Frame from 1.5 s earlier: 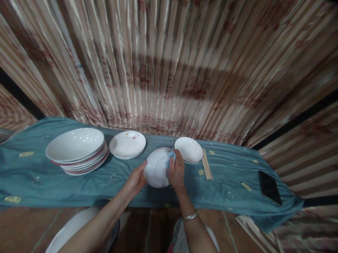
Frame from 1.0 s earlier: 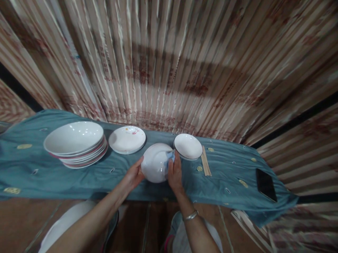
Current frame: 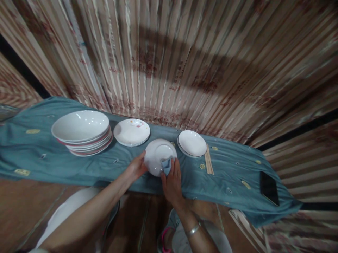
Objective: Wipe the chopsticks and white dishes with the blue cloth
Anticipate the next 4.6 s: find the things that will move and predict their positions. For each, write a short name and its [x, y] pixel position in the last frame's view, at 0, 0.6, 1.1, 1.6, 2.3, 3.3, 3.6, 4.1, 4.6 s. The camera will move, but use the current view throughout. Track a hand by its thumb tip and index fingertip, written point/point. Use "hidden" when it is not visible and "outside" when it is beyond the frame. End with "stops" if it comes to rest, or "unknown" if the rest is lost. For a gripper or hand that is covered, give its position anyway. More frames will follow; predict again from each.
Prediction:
small white dish: [160, 157] [161, 156] [165, 156] [167, 158] [163, 159] [161, 158] [160, 158] stops
blue cloth: [166, 166] [157, 167] [152, 158] [160, 150] [177, 148] [172, 162] [171, 165] [168, 171] [160, 177]
left hand: [147, 152]/[152, 150] [147, 152]/[153, 149] [148, 149]/[155, 150] [152, 147]/[161, 148] [153, 150]/[158, 151] [148, 151]/[153, 150] [147, 152]/[152, 150] [147, 154]/[152, 151] [147, 153]/[155, 149]
right hand: [163, 172]/[173, 159] [159, 176]/[154, 163] [152, 168]/[149, 154] [157, 153]/[160, 142] [176, 148]/[179, 141] [176, 158]/[178, 151] [176, 161]/[176, 156] [171, 173]/[172, 165] [162, 179]/[161, 170]

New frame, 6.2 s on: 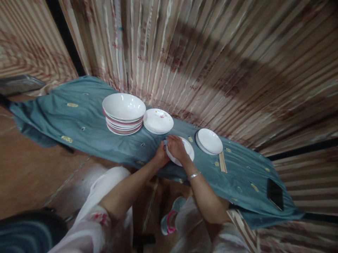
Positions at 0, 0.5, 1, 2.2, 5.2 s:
blue cloth: [165, 143] [179, 138] [185, 144] [175, 147] [178, 153]
left hand: [164, 142]/[174, 140] [163, 140]/[174, 141] [164, 140]/[175, 141] [167, 143]/[174, 142] [181, 147]/[179, 145]
right hand: [168, 142]/[165, 141] [183, 138]/[180, 137] [188, 147]/[187, 140] [177, 150]/[175, 142] [182, 155]/[179, 146]

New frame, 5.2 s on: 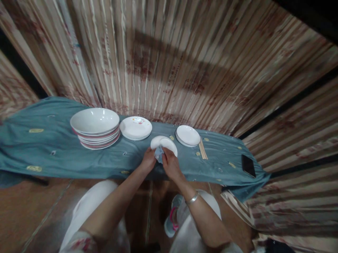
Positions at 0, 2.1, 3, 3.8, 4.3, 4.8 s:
small white dish: [164, 147] [157, 150] [159, 150] stops
blue cloth: [160, 153] [170, 146] hidden hidden [174, 155] [176, 163]
left hand: [161, 148]/[159, 146] [147, 151]/[144, 145] [138, 148]/[146, 147] [145, 151]/[145, 148] [147, 154]/[145, 147] [148, 153]/[145, 147]
right hand: [163, 155]/[160, 147] [172, 147]/[171, 147] [153, 141]/[150, 141] [153, 166]/[148, 165] [176, 158]/[171, 153] [177, 155]/[173, 155]

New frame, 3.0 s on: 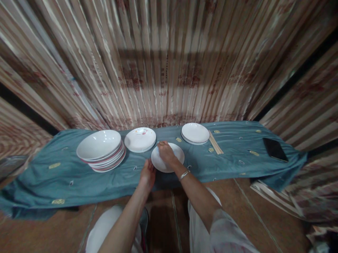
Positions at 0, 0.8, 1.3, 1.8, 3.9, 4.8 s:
small white dish: [168, 157] [167, 156] [167, 157] [168, 155] [196, 133] [196, 133]
blue cloth: hidden hidden [184, 158] [189, 166] [201, 154] [159, 158]
left hand: [147, 160]/[154, 157] [154, 162]/[154, 158] [157, 163]/[153, 157] [157, 163]/[153, 158] unknown
right hand: [160, 149]/[157, 149] [165, 175]/[160, 175] [187, 161]/[181, 157] [187, 157]/[184, 158] [204, 144]/[203, 144] [156, 145]/[158, 149]

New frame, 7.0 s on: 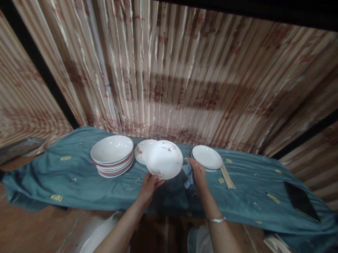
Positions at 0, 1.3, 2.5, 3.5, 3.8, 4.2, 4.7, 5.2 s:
white dish with floral print: [164, 160] [180, 178] [182, 178] stops
blue cloth: [188, 175] [182, 168] [174, 188] [187, 171] [182, 166] [175, 163] [170, 180] [178, 191]
left hand: [159, 173]/[158, 170] [169, 179]/[166, 169] [165, 172]/[168, 169] [168, 176]/[164, 169] [168, 176]/[164, 169] [168, 177]/[165, 170] [165, 172]/[168, 169] [167, 173]/[169, 168]
right hand: [190, 161]/[188, 159] [185, 171]/[181, 167] [175, 190]/[171, 189] [190, 175]/[187, 175] [185, 170]/[181, 165] [176, 169]/[171, 164] [170, 180]/[165, 179] [181, 195]/[176, 195]

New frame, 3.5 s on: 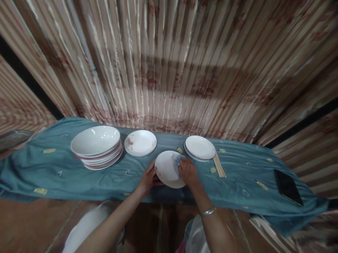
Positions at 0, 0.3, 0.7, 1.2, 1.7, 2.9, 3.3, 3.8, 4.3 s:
blue cloth: [178, 162] [174, 156] [166, 154] [160, 171] [167, 182] [180, 158] [175, 153] [162, 157] [160, 175]
left hand: [158, 167]/[156, 160] [158, 167]/[156, 160] [158, 168]/[157, 160] [155, 163]/[159, 160] [156, 164]/[159, 159] [159, 168]/[158, 161] [159, 169]/[158, 161] [158, 169]/[158, 162] [154, 164]/[162, 164]
right hand: [182, 166]/[179, 165] [177, 160]/[173, 156] [167, 159]/[163, 155] [160, 171]/[155, 170] [171, 185]/[166, 185] [181, 164]/[179, 162] [175, 160]/[174, 153] [163, 163]/[159, 156] [160, 174]/[156, 173]

